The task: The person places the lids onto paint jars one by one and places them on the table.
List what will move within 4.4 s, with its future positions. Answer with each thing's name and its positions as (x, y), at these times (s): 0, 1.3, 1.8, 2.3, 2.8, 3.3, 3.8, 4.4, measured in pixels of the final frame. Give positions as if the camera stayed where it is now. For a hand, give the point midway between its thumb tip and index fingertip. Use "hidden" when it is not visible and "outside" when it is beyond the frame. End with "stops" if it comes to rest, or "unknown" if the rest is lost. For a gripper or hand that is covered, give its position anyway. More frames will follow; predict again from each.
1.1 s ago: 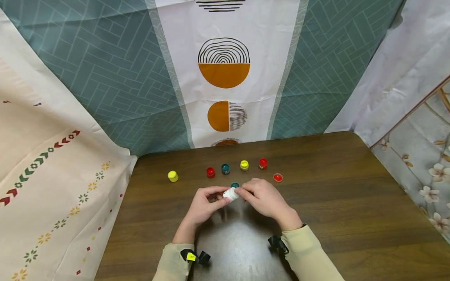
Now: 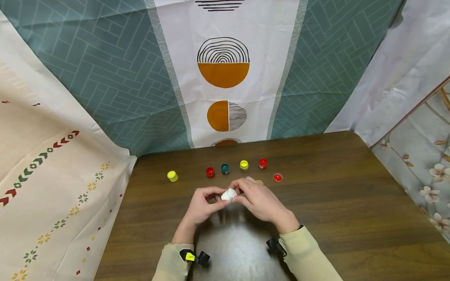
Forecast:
white paint jar with lid: (229, 195) (229, 196) (218, 191) (187, 174) (182, 169) stops
left hand: (225, 198) (228, 198) (217, 192) (187, 175) (180, 169) (182, 172) (183, 172) (204, 168)
right hand: (229, 196) (229, 196) (233, 191) (236, 189) (236, 191) (236, 191) (234, 191) (242, 191)

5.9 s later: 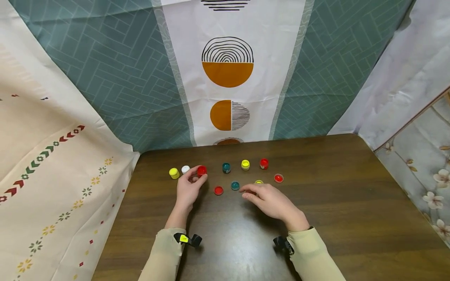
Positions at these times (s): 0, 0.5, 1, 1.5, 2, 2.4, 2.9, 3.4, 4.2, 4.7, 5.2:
red paint jar: (201, 172) (194, 176) (194, 178) (197, 179) (200, 180) (199, 180) (202, 181) (205, 182) (208, 186) (209, 188) (210, 191)
red jar lid: (219, 190) (219, 190) (219, 190) (217, 190) (216, 190) (222, 183) (225, 175) (220, 179) (215, 186) (217, 186) (217, 191)
left hand: (202, 171) (194, 176) (193, 179) (197, 180) (199, 181) (199, 181) (201, 181) (204, 183) (208, 187) (210, 189) (213, 192)
right hand: (239, 195) (230, 197) (221, 188) (213, 190) (212, 191) (214, 185) (219, 175) (215, 180) (211, 187) (213, 189) (218, 191)

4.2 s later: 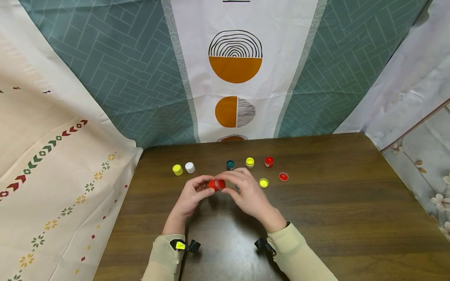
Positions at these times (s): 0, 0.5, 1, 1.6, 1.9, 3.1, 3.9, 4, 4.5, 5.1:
left hand: (213, 185) (215, 187) (218, 190) (215, 186) (216, 187) (214, 186) (218, 191) (219, 191) (222, 189) (223, 189)

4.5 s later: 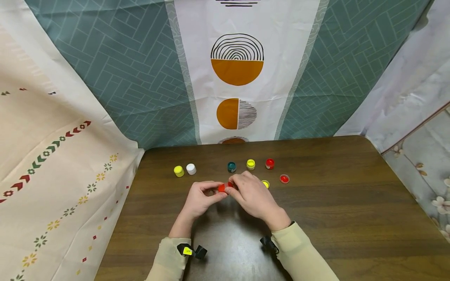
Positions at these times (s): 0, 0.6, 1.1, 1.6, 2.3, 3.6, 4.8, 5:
red paint jar: (221, 188) (222, 188) (212, 176) (203, 166) stops
red jar lid: (230, 185) (229, 186) (212, 174) (203, 164) stops
teal paint jar: (231, 167) (231, 167) (231, 167) (231, 167) (231, 167) (232, 167) (215, 173) (217, 175)
left hand: (224, 191) (224, 190) (213, 177) (202, 167) (201, 167) (230, 166) (214, 172) (215, 176)
right hand: (226, 188) (225, 189) (239, 174) (242, 173) (243, 177) (248, 180) (245, 184) (242, 185)

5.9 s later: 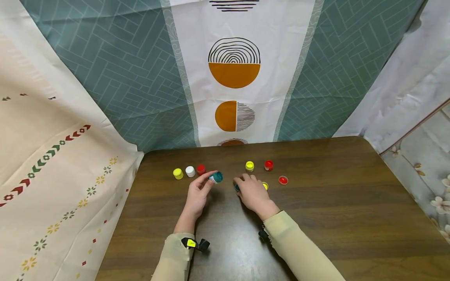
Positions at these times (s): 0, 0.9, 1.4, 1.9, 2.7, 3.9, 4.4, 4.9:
teal paint jar: (217, 178) (215, 177) (215, 176) (216, 176) (226, 182) stops
teal jar lid: (238, 187) (238, 188) (241, 185) (243, 176) (233, 179) (233, 183) stops
left hand: (214, 176) (212, 176) (211, 176) (213, 177) (223, 183) stops
right hand: (234, 187) (233, 190) (234, 186) (239, 174) (230, 178) (229, 186) (230, 179) (229, 184)

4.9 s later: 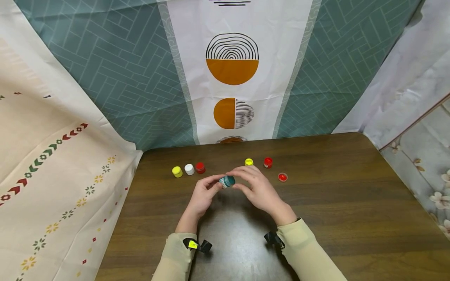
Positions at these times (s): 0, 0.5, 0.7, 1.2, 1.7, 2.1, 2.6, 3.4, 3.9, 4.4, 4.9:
teal paint jar: (225, 182) (227, 183) (227, 185) (227, 183) (228, 184) (228, 184) (230, 187) (230, 186) (221, 178) (205, 169) (205, 160)
teal jar lid: (230, 181) (232, 181) (233, 181) (232, 182) (233, 183) (233, 183) (236, 184) (235, 182) (224, 175) (206, 167) (203, 157)
left hand: (223, 181) (227, 184) (228, 185) (227, 183) (227, 184) (227, 185) (231, 189) (230, 186) (222, 177) (204, 168) (203, 158)
right hand: (228, 182) (231, 185) (232, 185) (231, 182) (231, 185) (232, 186) (234, 188) (233, 186) (246, 173) (258, 170) (259, 173)

